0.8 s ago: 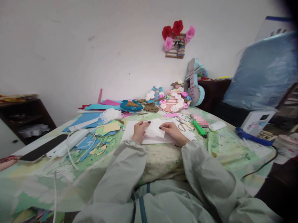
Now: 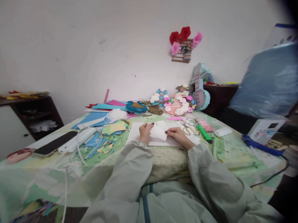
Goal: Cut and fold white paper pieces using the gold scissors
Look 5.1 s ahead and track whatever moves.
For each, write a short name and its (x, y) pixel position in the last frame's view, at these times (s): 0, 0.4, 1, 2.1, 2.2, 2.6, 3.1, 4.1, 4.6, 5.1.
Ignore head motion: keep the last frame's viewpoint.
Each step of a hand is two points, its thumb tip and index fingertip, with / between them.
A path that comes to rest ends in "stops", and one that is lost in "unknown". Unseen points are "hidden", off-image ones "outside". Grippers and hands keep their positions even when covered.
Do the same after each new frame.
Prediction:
white paper piece: (157, 131) (157, 131) (159, 131) (157, 132) (157, 132) (155, 131) (155, 129) (156, 126) stops
small stack of white paper: (162, 131) (159, 131) (165, 131) (166, 134) (166, 134) (166, 132) (169, 133) (168, 129) (165, 129) (165, 129)
right hand: (166, 132)/(167, 137) (166, 132)/(168, 136) (171, 124)/(168, 126) (165, 132)/(166, 135) (166, 132)/(166, 134) (169, 129)/(170, 133) (166, 130)/(166, 132) (170, 124)/(169, 127) (186, 129)/(186, 127) (188, 127)/(191, 124)

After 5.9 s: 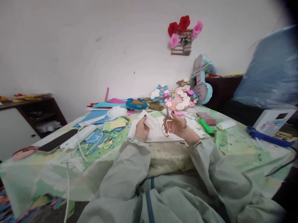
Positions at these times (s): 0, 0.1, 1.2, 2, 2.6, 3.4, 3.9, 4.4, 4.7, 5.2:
gold scissors: (169, 121) (162, 131) (166, 133) (166, 130) (167, 130) (166, 131) (167, 130) stops
white paper piece: (148, 119) (146, 120) (147, 121) (152, 118) (152, 118) (151, 117) (151, 117) (153, 118) (154, 118) (155, 120)
left hand: (146, 117)/(146, 116) (144, 117)/(144, 116) (145, 117)/(145, 116) (157, 119)/(154, 117) (157, 119)/(153, 116) (156, 118)/(152, 115) (158, 120)/(155, 117) (160, 121)/(158, 117) (160, 121)/(157, 117) (162, 124)/(161, 119)
right hand: (171, 114)/(165, 122) (165, 122)/(159, 133) (168, 126)/(160, 136) (169, 125)/(160, 130) (170, 126)/(163, 130) (163, 131)/(162, 131) (171, 125)/(166, 128) (171, 127)/(167, 127) (167, 128)/(168, 128) (172, 126)/(167, 128)

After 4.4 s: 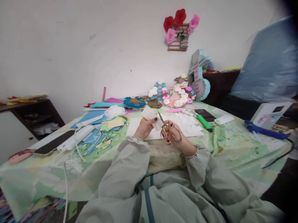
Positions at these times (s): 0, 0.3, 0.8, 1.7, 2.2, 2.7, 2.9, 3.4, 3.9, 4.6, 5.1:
white paper piece: (151, 116) (151, 116) (153, 118) (154, 118) (156, 121) (158, 123) (158, 124) (158, 124) (161, 126) stops
left hand: (158, 119)/(155, 114) (157, 119)/(155, 115) (159, 121)/(159, 116) (155, 117)/(157, 115) (156, 116)/(154, 116) (158, 118)/(158, 117) (159, 118)/(158, 117) (158, 119)/(158, 117) (161, 121)/(161, 120) (163, 123)/(163, 121) (163, 123)/(163, 121)

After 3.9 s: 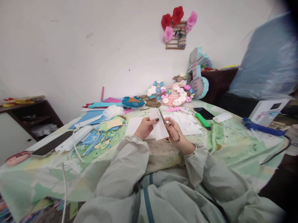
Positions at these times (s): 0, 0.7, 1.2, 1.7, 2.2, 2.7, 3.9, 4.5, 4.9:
gold scissors: (166, 125) (166, 125) (166, 124) (173, 121) (177, 121) (176, 119) (170, 116) (169, 119) (169, 121)
white paper piece: (158, 125) (159, 126) (159, 126) (151, 117) (143, 124) (140, 123) (140, 123) hidden hidden
white paper piece: hidden hidden hidden hidden (162, 118) (161, 117) (159, 115) (146, 114) (148, 115)
left hand: (160, 120)/(160, 119) (161, 122)/(161, 120) (161, 122)/(161, 120) (155, 118)/(155, 115) (145, 119)/(141, 113) (161, 123)/(161, 123) (164, 118)/(164, 117) (149, 114)/(147, 112) (148, 113)/(147, 112)
right hand: (168, 123)/(164, 122) (168, 122)/(165, 122) (166, 124)/(166, 123) (175, 116)/(174, 121) (179, 114)/(178, 121) (174, 113)/(175, 118) (165, 119)/(167, 114) (169, 113)/(165, 123) (172, 111)/(167, 129)

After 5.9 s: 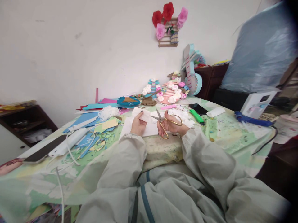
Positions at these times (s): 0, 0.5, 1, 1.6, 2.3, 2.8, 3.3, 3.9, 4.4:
white paper piece: (141, 115) (141, 114) (145, 113) (145, 113) (143, 112) (145, 111) (145, 112) (147, 113) (148, 113)
left hand: (144, 112)/(142, 111) (144, 112)/(142, 110) (147, 113)/(147, 110) (151, 114)/(149, 111) (150, 114)/(147, 108) (151, 114)/(149, 111) (152, 114)/(149, 111) (155, 116)/(152, 112) (155, 116)/(153, 113)
right hand: (165, 110)/(161, 130) (163, 111)/(160, 130) (163, 110)/(156, 127) (164, 111)/(158, 126) (159, 122)/(159, 128) (163, 111)/(159, 127) (162, 114)/(158, 125) (162, 114)/(159, 127) (163, 114)/(158, 118)

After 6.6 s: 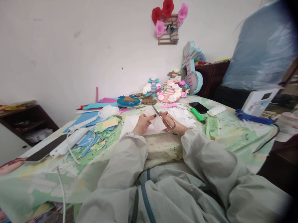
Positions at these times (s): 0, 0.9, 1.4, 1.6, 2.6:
gold scissors: (162, 118) (162, 118) (168, 112) (168, 110) (163, 112)
white paper piece: (155, 120) (155, 120) (140, 117) (135, 116) (137, 121)
right hand: (162, 113)/(157, 119) (161, 115)/(157, 117) (168, 104)/(166, 110) (164, 110)/(166, 111) (160, 116)/(164, 114)

